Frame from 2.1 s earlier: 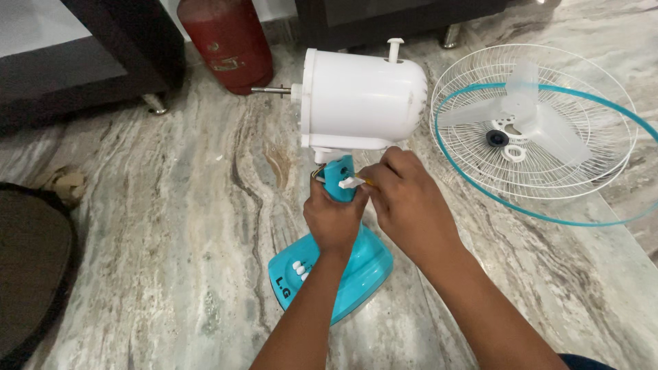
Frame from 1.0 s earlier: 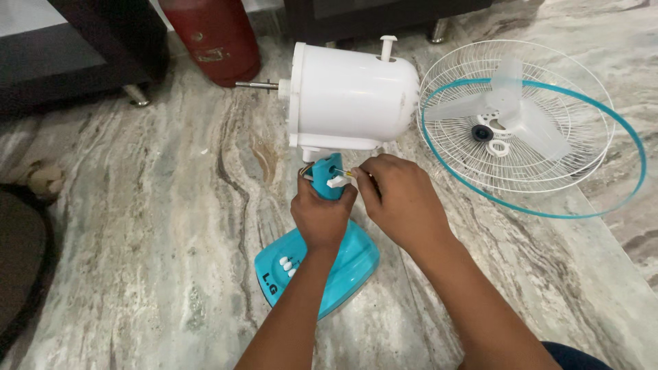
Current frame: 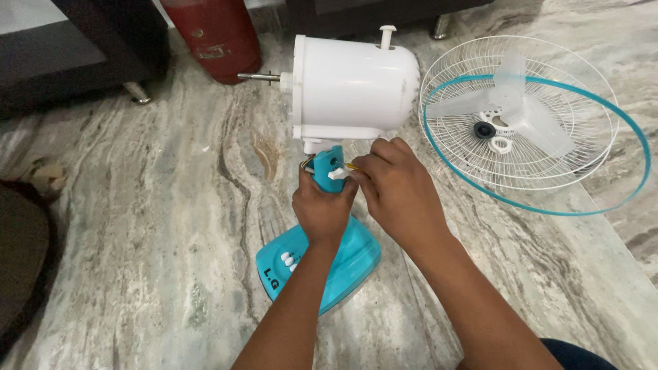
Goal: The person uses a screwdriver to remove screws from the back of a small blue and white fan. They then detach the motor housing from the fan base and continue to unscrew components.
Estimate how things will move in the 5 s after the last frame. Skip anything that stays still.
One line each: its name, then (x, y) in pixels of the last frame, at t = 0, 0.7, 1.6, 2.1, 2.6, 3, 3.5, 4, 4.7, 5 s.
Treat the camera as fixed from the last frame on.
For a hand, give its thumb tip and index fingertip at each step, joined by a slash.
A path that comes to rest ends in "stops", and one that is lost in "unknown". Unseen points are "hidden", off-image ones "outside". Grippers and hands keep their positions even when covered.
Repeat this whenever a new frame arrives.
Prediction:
yellow-handled screwdriver: (352, 166) (351, 165) (353, 162) (367, 169) (357, 166) (353, 164) (353, 162) (358, 167) (359, 167) (352, 164)

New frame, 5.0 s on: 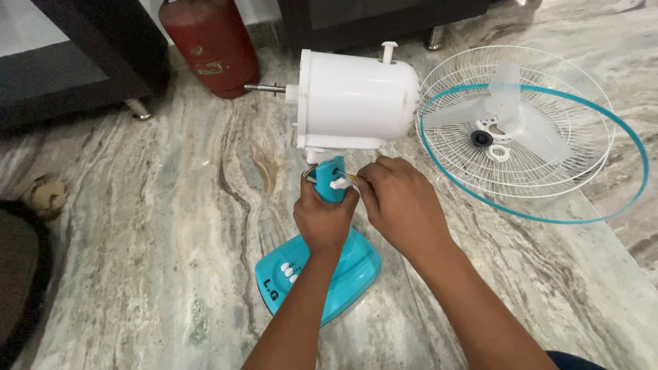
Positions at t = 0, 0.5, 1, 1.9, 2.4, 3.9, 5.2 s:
blue and white table fan body: (351, 105) (353, 104) (355, 100) (354, 101) (363, 101) (369, 101) (201, 199)
yellow-handled screwdriver: (352, 177) (350, 175) (353, 173) (356, 174) (357, 175) (367, 173) (359, 201)
left hand: (352, 187)/(326, 171) (352, 186)/(328, 174) (354, 183)/(327, 173) (353, 184)/(329, 173) (358, 183)/(332, 172) (360, 185)/(334, 173) (282, 224)/(272, 211)
right hand: (358, 184)/(365, 184) (364, 186)/(359, 178) (359, 179)/(365, 179) (361, 182)/(363, 179) (361, 185)/(363, 175) (372, 182)/(373, 176) (358, 204)/(359, 195)

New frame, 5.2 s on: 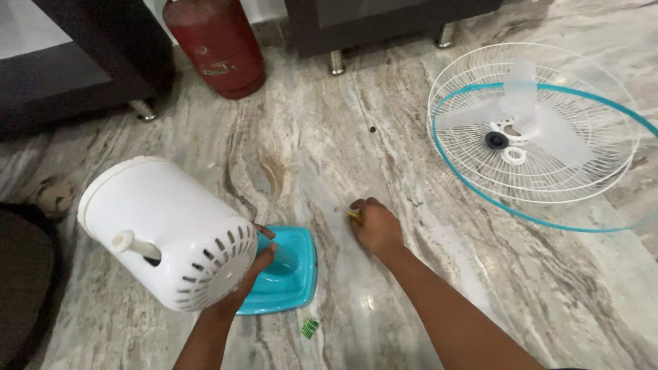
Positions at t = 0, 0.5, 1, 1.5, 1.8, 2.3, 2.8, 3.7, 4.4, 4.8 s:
blue and white table fan body: (173, 234) (167, 225) (202, 210) (274, 231) (274, 231) (300, 188) (309, 153) (318, 147) (324, 154) (311, 168)
yellow-handled screwdriver: (353, 214) (327, 214) (409, 210) (427, 209) (403, 200) (363, 223) (330, 222) (349, 215) (347, 216) (353, 213)
left hand: (269, 247)/(258, 232) (269, 243)/(257, 225) (282, 225)/(259, 210) (287, 287)/(191, 240) (274, 307)/(260, 186) (285, 229)/(297, 136) (302, 192)/(306, 98) (303, 194)/(305, 101) (313, 203)/(316, 102) (358, 198)/(332, 105)
right hand: (352, 218)/(353, 208) (334, 220)/(334, 218) (413, 216)/(410, 209) (420, 212)/(422, 204) (390, 207)/(394, 204) (347, 230)/(347, 219) (339, 233)/(330, 220) (345, 223)/(337, 207) (353, 227)/(335, 210) (346, 227)/(343, 210)

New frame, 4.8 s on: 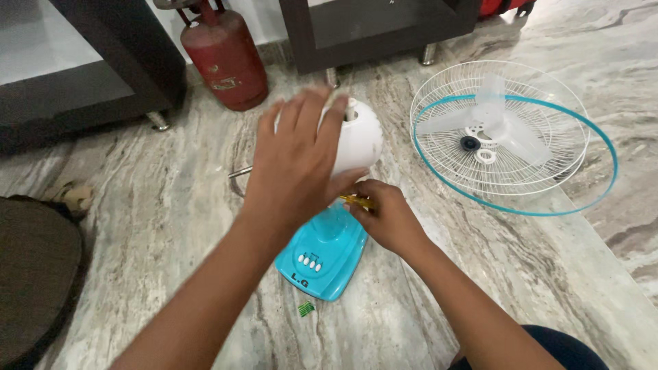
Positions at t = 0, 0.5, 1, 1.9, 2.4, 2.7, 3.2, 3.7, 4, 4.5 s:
blue and white table fan body: (347, 149) (347, 149) (347, 149) (286, 142) (293, 144) (294, 145) (297, 145) (299, 146) (305, 146) (342, 163)
yellow-handled screwdriver: (355, 199) (341, 202) (342, 205) (343, 194) (343, 196) (343, 194) (340, 193) (338, 194) (338, 194) (354, 204)
left hand: (357, 175)/(338, 102) (482, 350)/(483, 326) (415, 351)/(401, 319) (308, 148)/(300, 119) (309, 148)/(300, 113) (314, 153)/(308, 116) (316, 152)/(306, 119) (318, 154)/(307, 115) (326, 156)/(317, 116) (341, 187)/(353, 138)

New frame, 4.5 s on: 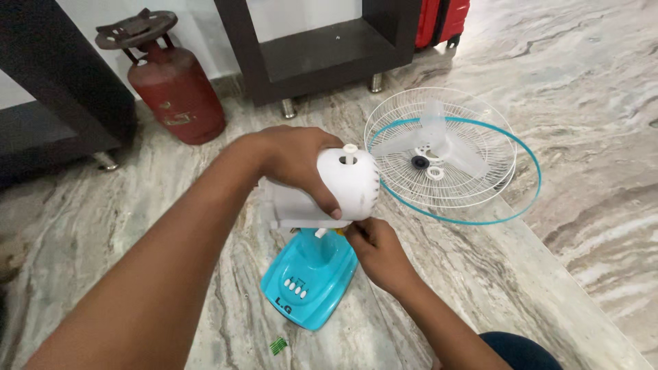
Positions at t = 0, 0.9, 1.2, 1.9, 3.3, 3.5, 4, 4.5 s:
blue and white table fan body: (329, 193) (332, 181) (330, 169) (324, 160) (330, 160) (331, 161) (333, 160) (336, 164)
left hand: (329, 217)/(339, 168) (338, 227)/(322, 206) (336, 223)/(312, 198) (332, 218)/(303, 188) (331, 219)/(299, 188) (333, 220)/(302, 188) (333, 220)/(293, 189) (334, 221)/(301, 191)
right hand: (346, 231)/(337, 229) (355, 237)/(348, 233) (355, 236)/(348, 232) (347, 227)/(341, 225) (344, 230)/(340, 215) (345, 229)/(343, 220) (342, 229)/(342, 218) (346, 227)/(347, 224)

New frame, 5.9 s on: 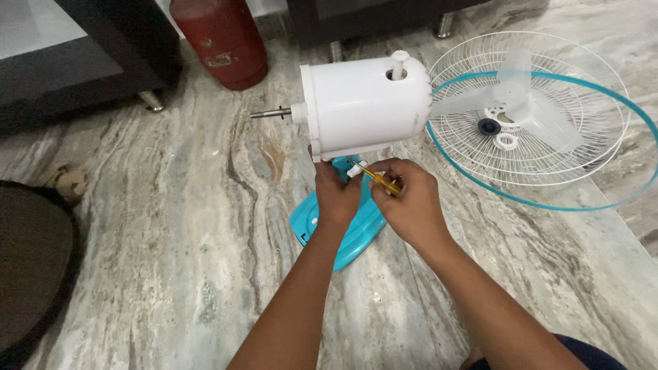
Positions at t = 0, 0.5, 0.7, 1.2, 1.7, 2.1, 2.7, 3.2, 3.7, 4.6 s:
right hand: (374, 182)/(372, 168) (379, 185)/(374, 169) (375, 182)/(377, 176) (378, 183)/(376, 172) (380, 177)/(378, 177) (372, 182)/(369, 173) (374, 177)/(380, 186) (372, 182)/(374, 179) (371, 181)/(376, 175) (375, 182)/(374, 171)

